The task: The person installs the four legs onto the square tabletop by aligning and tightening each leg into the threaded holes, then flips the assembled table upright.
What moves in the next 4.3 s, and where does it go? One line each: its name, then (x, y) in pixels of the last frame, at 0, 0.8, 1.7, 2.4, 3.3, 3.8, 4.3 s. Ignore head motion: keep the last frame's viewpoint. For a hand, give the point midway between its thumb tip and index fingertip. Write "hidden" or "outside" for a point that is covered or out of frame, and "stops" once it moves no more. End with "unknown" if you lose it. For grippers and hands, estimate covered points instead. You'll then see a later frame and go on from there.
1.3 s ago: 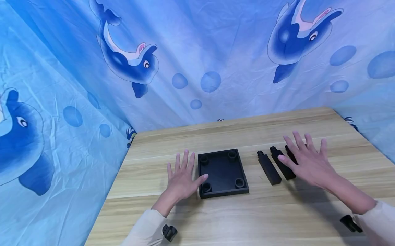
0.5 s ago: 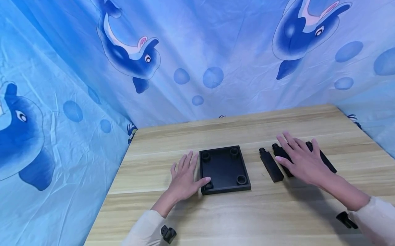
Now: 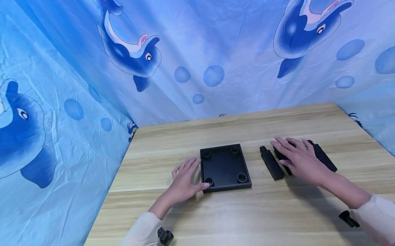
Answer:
black square table leg: (272, 163) (272, 163) (270, 162) (265, 150) (258, 140) (248, 138) (231, 140)
left hand: (201, 173) (204, 181) unknown
right hand: (274, 153) (276, 169) (272, 171) (264, 150) (261, 134) (250, 131) (232, 132)

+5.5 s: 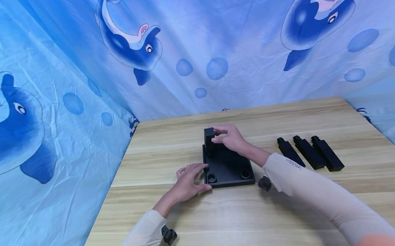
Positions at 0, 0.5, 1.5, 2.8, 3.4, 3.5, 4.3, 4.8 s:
right hand: (207, 133) (204, 131) (198, 135) stops

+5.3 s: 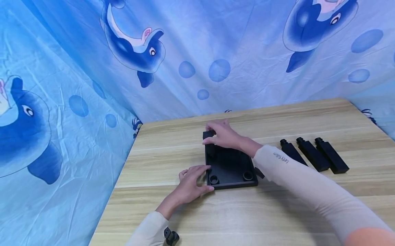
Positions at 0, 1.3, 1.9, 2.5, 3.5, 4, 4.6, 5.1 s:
right hand: (202, 139) (201, 134) (202, 137) (203, 136) (245, 135) (267, 142) (292, 155) (299, 166)

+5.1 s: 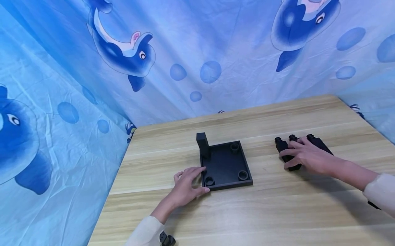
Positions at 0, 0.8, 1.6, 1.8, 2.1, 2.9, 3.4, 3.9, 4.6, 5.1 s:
black square table leg: (287, 154) (286, 152) (273, 143) (271, 143) (267, 141) (244, 134) (236, 136) (235, 138) stops
right hand: (291, 164) (288, 162) (273, 139) (272, 138) (267, 135) (244, 127) (235, 128) (232, 130) (226, 132) (224, 132)

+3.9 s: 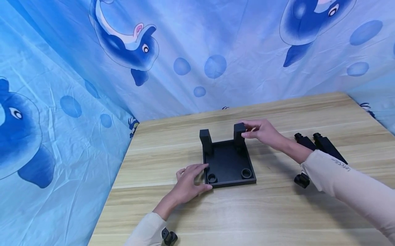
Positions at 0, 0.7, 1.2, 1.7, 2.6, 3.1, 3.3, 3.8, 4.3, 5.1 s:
right hand: (237, 128) (230, 130) (228, 130) (230, 131) (232, 129) (232, 131) (230, 128) (233, 131) (232, 127) (234, 131)

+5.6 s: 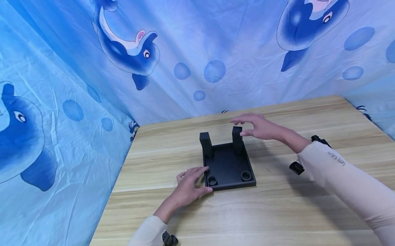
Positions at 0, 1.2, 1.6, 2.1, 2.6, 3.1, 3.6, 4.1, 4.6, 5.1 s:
right hand: (233, 128) (234, 133) (233, 133) (244, 131) (260, 138) (274, 141) (289, 144) (311, 149) (316, 160) (314, 161)

